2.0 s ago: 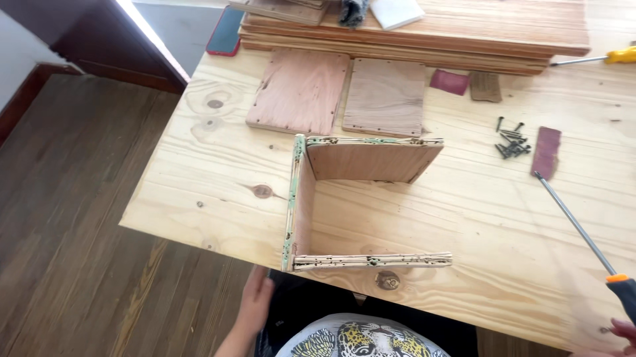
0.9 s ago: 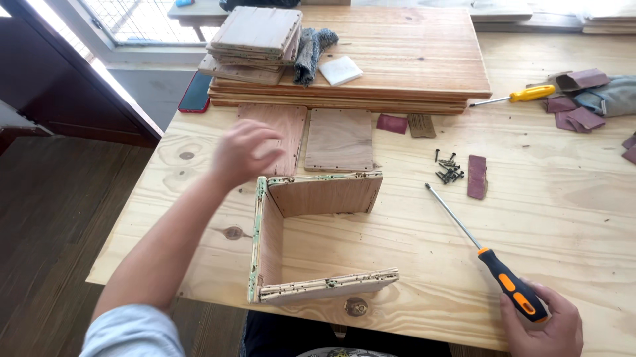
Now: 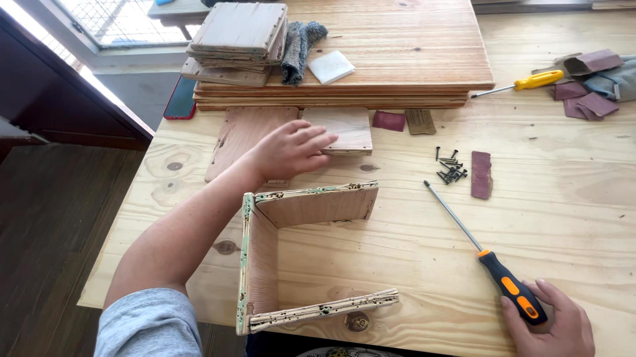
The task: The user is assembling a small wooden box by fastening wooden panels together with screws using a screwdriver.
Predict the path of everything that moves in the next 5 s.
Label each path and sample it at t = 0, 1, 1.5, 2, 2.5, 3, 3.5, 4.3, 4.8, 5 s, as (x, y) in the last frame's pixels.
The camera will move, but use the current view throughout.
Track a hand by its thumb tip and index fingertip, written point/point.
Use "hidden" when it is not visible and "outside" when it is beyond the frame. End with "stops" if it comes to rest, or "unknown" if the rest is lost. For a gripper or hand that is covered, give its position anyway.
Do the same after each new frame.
three-sided plywood box frame: (301, 255) (301, 255) (308, 244) (326, 256) (327, 266) (329, 251) stops
grey-brown plywood panel: (337, 131) (489, 265) (445, 238) (424, 258) (420, 261) (414, 257) stops
left hand: (321, 155)/(328, 157) (399, 250)/(436, 210) (348, 202)/(332, 181) (391, 226)/(386, 187) (397, 230)/(421, 194) (382, 337)/(376, 351) (388, 344)/(396, 342) (385, 336)/(426, 328) (388, 344)/(418, 328) (395, 346)/(419, 346)
right hand: (509, 301)/(543, 282) (487, 332)/(536, 268) (450, 287)/(454, 304) (419, 325)/(445, 280) (408, 340)/(438, 292) (406, 344)/(403, 329) (426, 348)/(433, 289) (426, 345)/(426, 298) (427, 345)/(431, 302) (425, 343)/(426, 288)

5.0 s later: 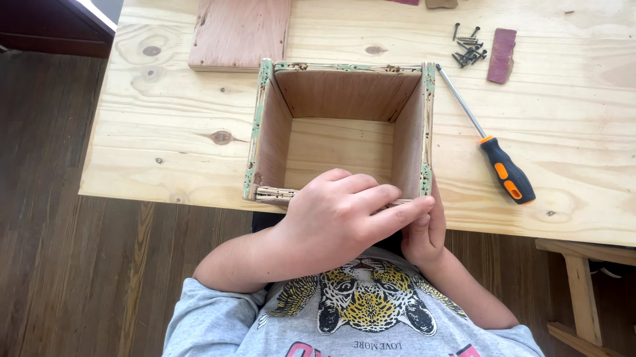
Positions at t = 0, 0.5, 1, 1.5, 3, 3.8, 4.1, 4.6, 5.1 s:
grey-brown plywood panel: (417, 137) (421, 136) (420, 136) (424, 135) (444, 138) (441, 138) stops
right hand: (425, 215)/(430, 169) (487, 249)/(470, 240) (426, 242)/(438, 214) (507, 227)/(495, 209) (451, 217)/(439, 211) (423, 219)/(437, 206) (422, 213)/(436, 202) (426, 211)/(436, 198) (422, 215)/(426, 209)

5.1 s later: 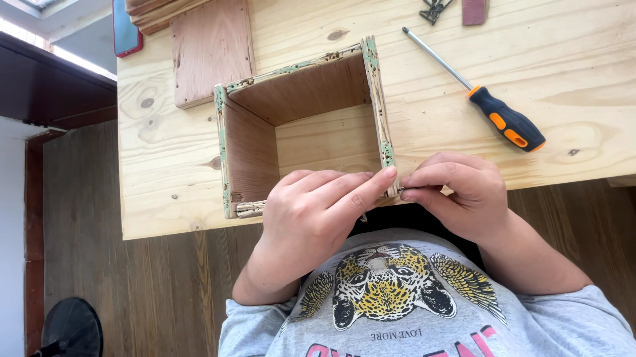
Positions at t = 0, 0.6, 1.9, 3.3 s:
left hand: (362, 185)/(391, 173) (365, 186)/(395, 175) (378, 192)/(395, 180) (375, 194)/(395, 183)
right hand: (406, 192)/(408, 185) (407, 192)/(410, 182) (410, 195)/(427, 184) (397, 199)/(408, 184)

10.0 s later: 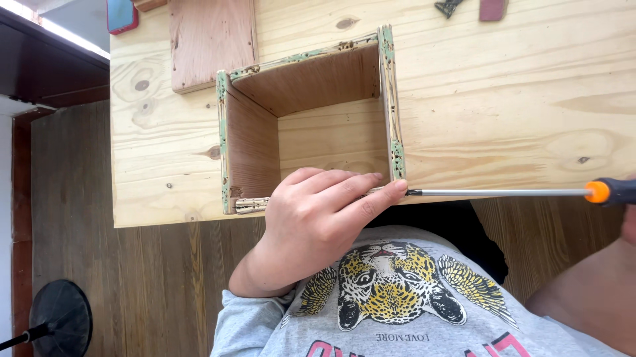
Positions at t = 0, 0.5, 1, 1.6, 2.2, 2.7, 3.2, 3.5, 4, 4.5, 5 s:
black and orange screwdriver: (591, 192) (566, 114) (523, 110) (495, 99) (454, 98) (454, 98) (454, 98) (454, 98) (454, 98) (454, 98) (518, 34)
three-sided plywood box frame: (305, 124) (290, 163) (307, 142) (305, 137) (309, 136) (305, 138) (300, 138) (306, 131) stops
grey-brown plywood panel: (393, 110) (376, 124) (392, 117) (391, 119) (393, 117) (388, 119) (389, 122) stops
left hand: (384, 190)/(402, 186) (341, 105)/(351, 37) (356, 46)/(398, 26) (352, 44)/(398, 35) (366, 46)/(397, 28) (366, 52)/(398, 28) (359, 50)/(398, 29) (358, 51)/(387, 29) (360, 56)/(390, 31) stops
right hand: (622, 181)/(620, 173) outside (629, 128)/(617, 122) (549, 136)/(566, 119) (467, 39)/(481, 10) (440, 18)/(443, 5) outside (424, 32)/(434, 25) (409, 39)/(421, 31) (426, 35)/(456, 18) (599, 30)/outside

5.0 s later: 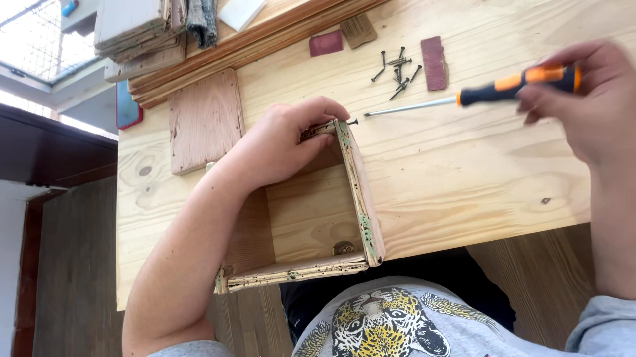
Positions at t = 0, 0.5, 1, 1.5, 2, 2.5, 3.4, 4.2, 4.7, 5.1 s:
black and orange screwdriver: (462, 98) (495, 95) (492, 97) (492, 96) (492, 98) (486, 95) (496, 95) (492, 97) (492, 94) (495, 100)
right hand: (523, 94)/(543, 66) (602, 63)/(601, 58) (598, 63)/(594, 59) (597, 68)/(595, 60) (600, 67)/(591, 66) (590, 71)/(582, 56) (605, 80)/(600, 57) (604, 81)/(599, 62) (606, 73)/(598, 53) (615, 73)/(577, 63)

